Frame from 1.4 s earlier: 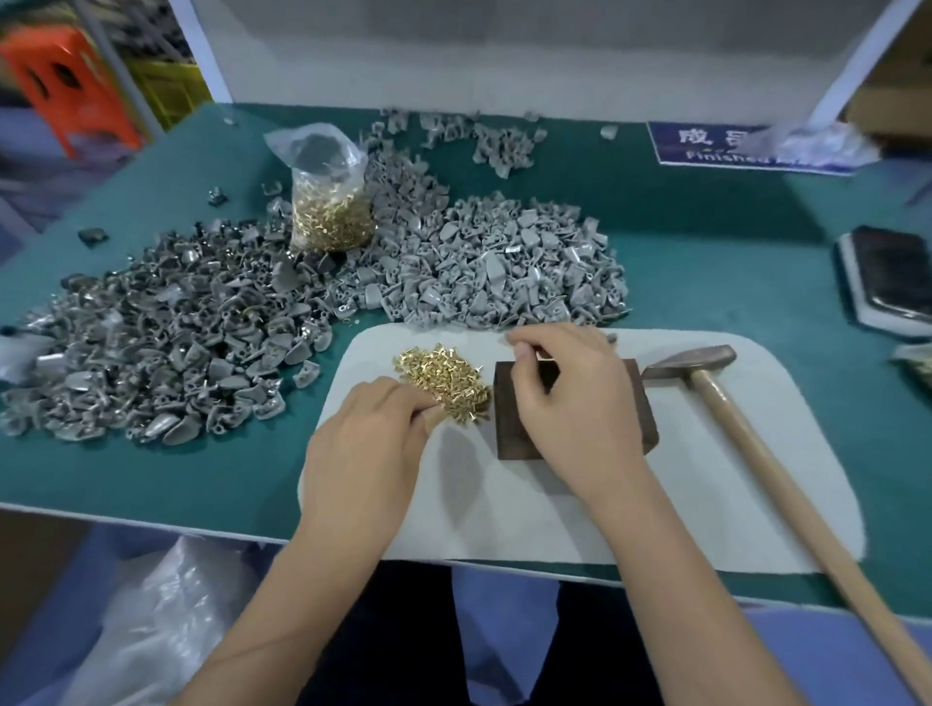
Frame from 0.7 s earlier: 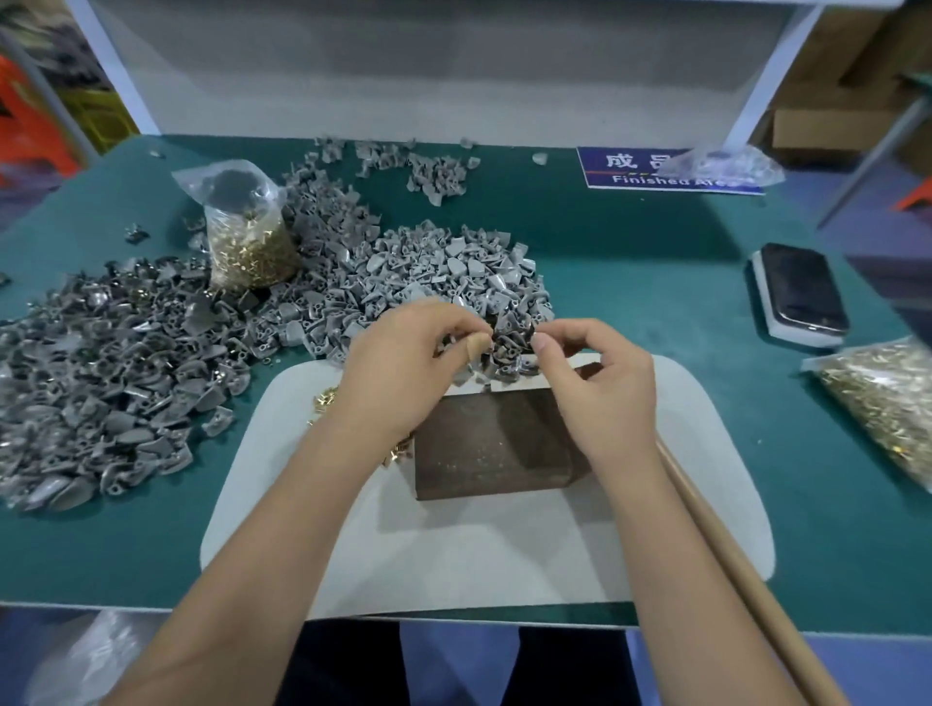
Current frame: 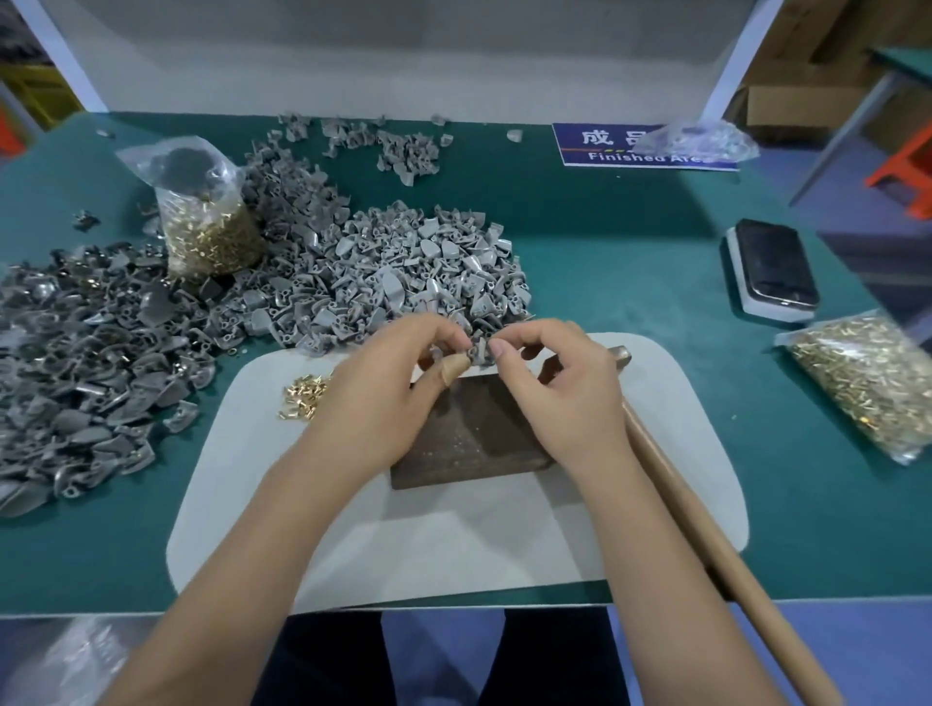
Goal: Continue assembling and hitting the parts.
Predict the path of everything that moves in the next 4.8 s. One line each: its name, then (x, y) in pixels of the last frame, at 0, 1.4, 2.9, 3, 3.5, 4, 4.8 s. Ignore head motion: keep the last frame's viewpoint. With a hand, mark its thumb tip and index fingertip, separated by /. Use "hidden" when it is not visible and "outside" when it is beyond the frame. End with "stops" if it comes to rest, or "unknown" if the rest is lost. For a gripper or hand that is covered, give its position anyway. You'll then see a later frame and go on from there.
hammer with wooden handle: (693, 515) (693, 515) (693, 515) (680, 489) (622, 373) (505, 408) (539, 376)
small grey plastic clip part: (479, 352) (459, 418) stops
left hand: (461, 355)/(466, 349) (451, 421)/(450, 410) (449, 419)/(447, 412) (450, 418)/(447, 415) (449, 415)/(448, 416) (452, 415)/(451, 404) (447, 412)/(443, 408)
right hand: (499, 343)/(496, 345) (473, 404)/(482, 425) (472, 415)/(465, 424) (492, 396)/(481, 383) (634, 370)/(634, 394) (546, 407)/(515, 376) (572, 385)/(537, 365)

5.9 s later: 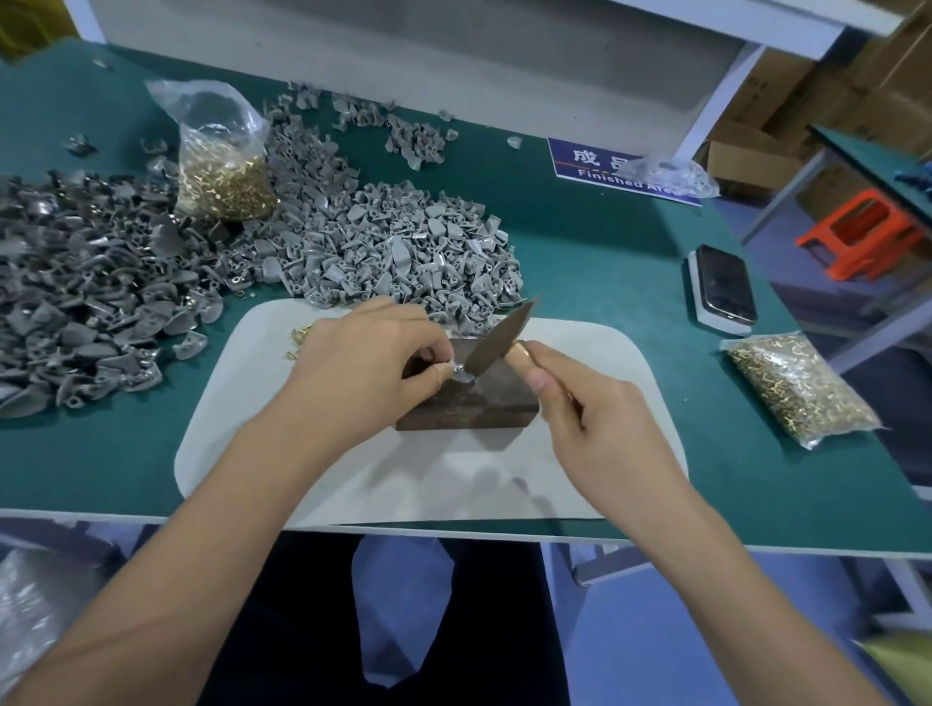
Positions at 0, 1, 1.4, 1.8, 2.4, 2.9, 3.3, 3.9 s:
hammer with wooden handle: (517, 355) (656, 445) (636, 458) stops
small grey plastic clip part: (460, 373) (460, 372) (395, 355) (189, 357) (140, 353) hidden hidden hidden
left hand: (451, 360)/(442, 360) (450, 359)/(444, 359) (380, 369)/(384, 355) (181, 381)/(178, 361) (120, 388)/(109, 356) (304, 384)/(311, 368) (321, 386)/(318, 379) (330, 389)/(298, 385)
right hand: (538, 368)/(519, 344) (597, 388)/(586, 363) (411, 364)/(401, 350) (210, 354)/(196, 352) (159, 334)/(154, 332) (392, 321)/(387, 322) (437, 333)/(434, 339) (438, 343)/(432, 345)

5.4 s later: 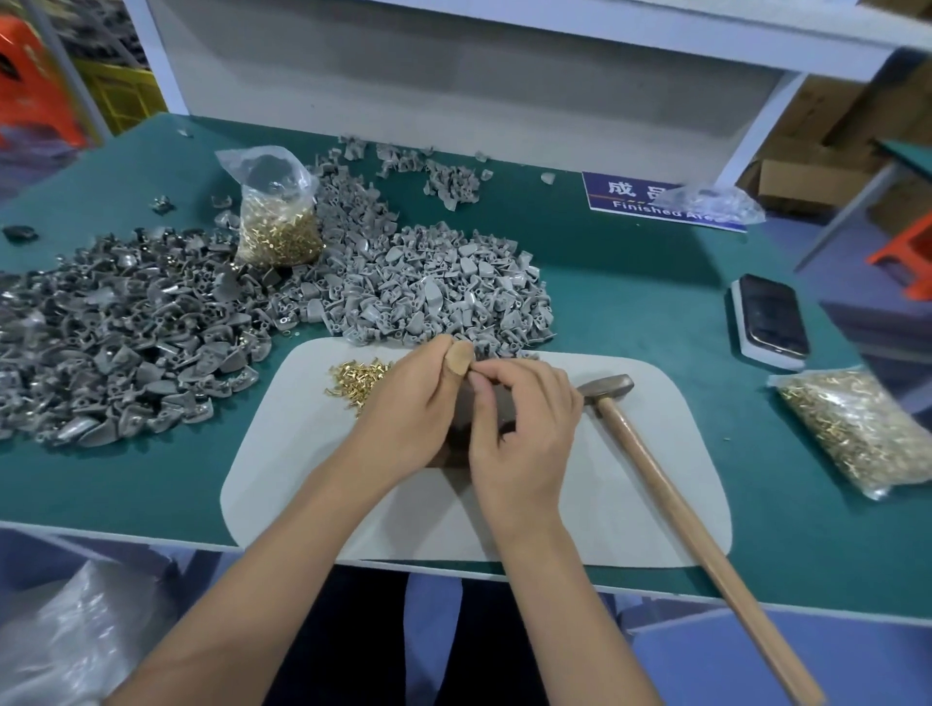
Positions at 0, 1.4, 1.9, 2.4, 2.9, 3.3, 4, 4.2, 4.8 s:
small grey plastic clip part: hidden (461, 354) (471, 406) stops
left hand: (463, 343)/(455, 380) (480, 349)/(476, 348) (493, 385)/(498, 398) (475, 411)/(461, 397) (473, 397)/(471, 394) (469, 394)/(472, 386) (468, 394)/(466, 387) (468, 396)/(468, 389) (469, 397)/(467, 395)
right hand: (487, 374)/(482, 368) (527, 375)/(528, 374) (523, 376)/(524, 373) (519, 376)/(521, 373) (491, 401)/(489, 406) (482, 396)/(479, 399) (486, 399)/(482, 403) stops

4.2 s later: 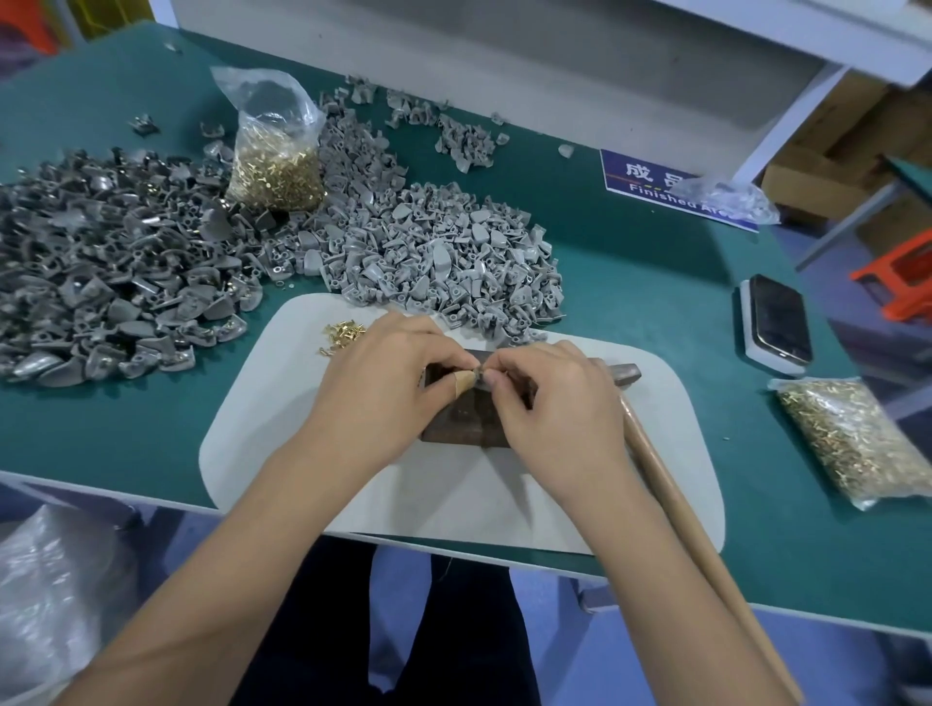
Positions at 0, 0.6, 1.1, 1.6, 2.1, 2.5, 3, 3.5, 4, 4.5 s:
hammer with wooden handle: (677, 509) (677, 509) (677, 509) (627, 388) (670, 383) (572, 357) (569, 341) (542, 359) (556, 352) (577, 336)
right hand: (493, 373)/(486, 379) (494, 371)/(487, 383) (494, 372)/(488, 384) (619, 371)/(630, 355) (684, 386)/(672, 400) (569, 363)/(560, 399) (580, 356)/(565, 356) (544, 370)/(539, 379) (557, 366)/(550, 344) (578, 353)/(567, 328)

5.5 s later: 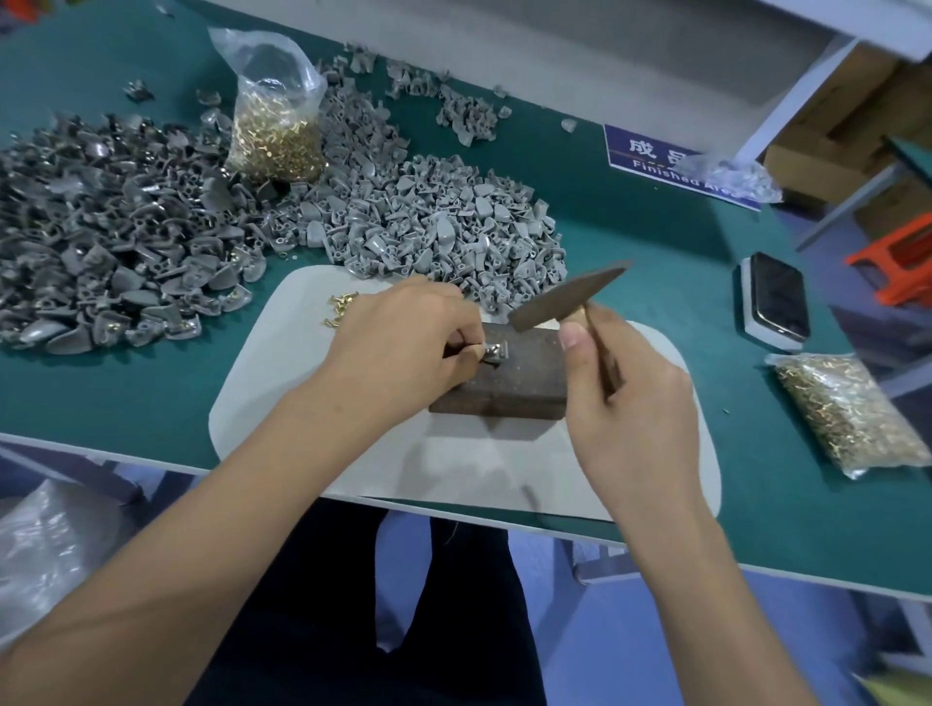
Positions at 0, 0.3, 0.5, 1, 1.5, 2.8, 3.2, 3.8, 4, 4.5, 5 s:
hammer with wooden handle: (577, 314) (635, 324) (710, 444) (676, 443) stops
small grey plastic clip part: (494, 352) (495, 352) (497, 354) (477, 347) (210, 304) hidden hidden hidden hidden hidden hidden
left hand: (479, 341)/(474, 341) (481, 337)/(478, 342) (484, 335)/(481, 338) (457, 351)/(459, 348) (182, 316)/(181, 298) (238, 324)/(247, 334) (432, 300)/(427, 312) (467, 286)/(456, 279) (449, 253)/(437, 254) (389, 227)/(389, 242) (396, 234)/(403, 229)
right hand: (583, 327)/(568, 306) (636, 336)/(627, 314) (659, 382)/(655, 341) (495, 347)/(487, 326) (238, 308)/(228, 307) (457, 269)/(445, 260) (511, 289)/(499, 299) (518, 287)/(501, 296) (519, 288)/(502, 294) (459, 292)/(453, 301) (408, 327)/(405, 318)

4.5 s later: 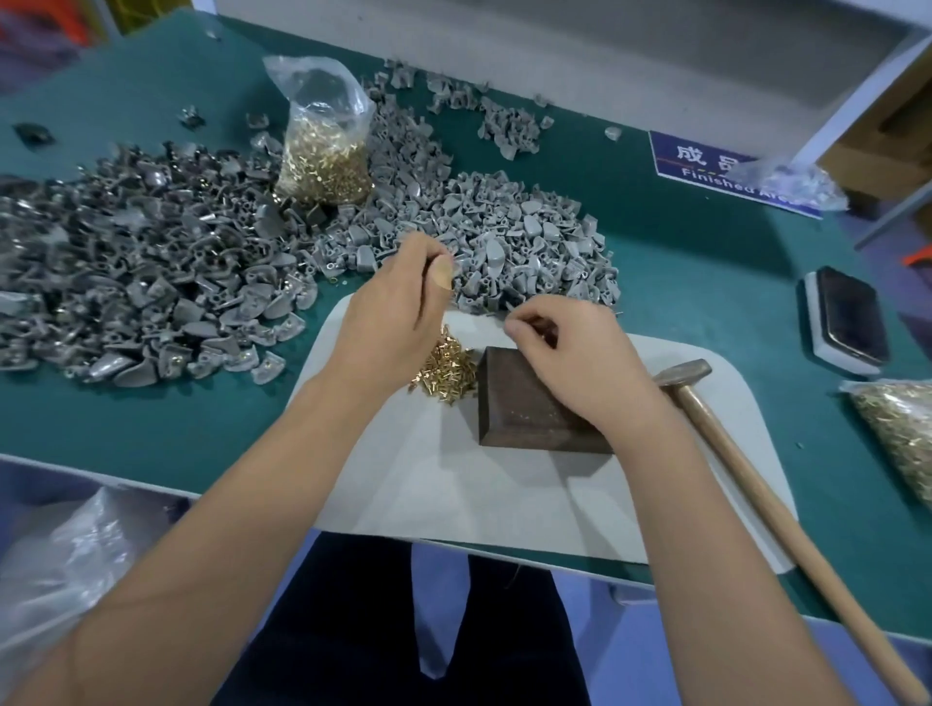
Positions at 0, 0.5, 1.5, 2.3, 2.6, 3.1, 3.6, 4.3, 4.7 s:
hammer with wooden handle: (765, 502) (765, 502) (765, 502) (765, 502) (765, 502) (765, 502) (765, 502) (790, 494) (677, 413)
small grey plastic clip part: hidden (458, 274) (559, 356) (564, 401) (560, 396) (563, 401) (561, 402) (566, 403) (569, 402)
left hand: (445, 257)/(442, 270) (450, 263)/(456, 256) (574, 371)/(550, 352) (551, 403)/(556, 396) (547, 405)/(546, 399) (549, 401)/(555, 393) (545, 401)/(552, 395) (549, 401)/(553, 397) (554, 404)/(554, 402)
right hand: (513, 319)/(506, 329) (458, 354)/(456, 345) (616, 345)/(620, 330) (577, 395)/(573, 398) (569, 385)/(566, 385) (575, 386)/(566, 401) (577, 385)/(568, 401) (736, 425)/(736, 418) (666, 424)/(650, 438)

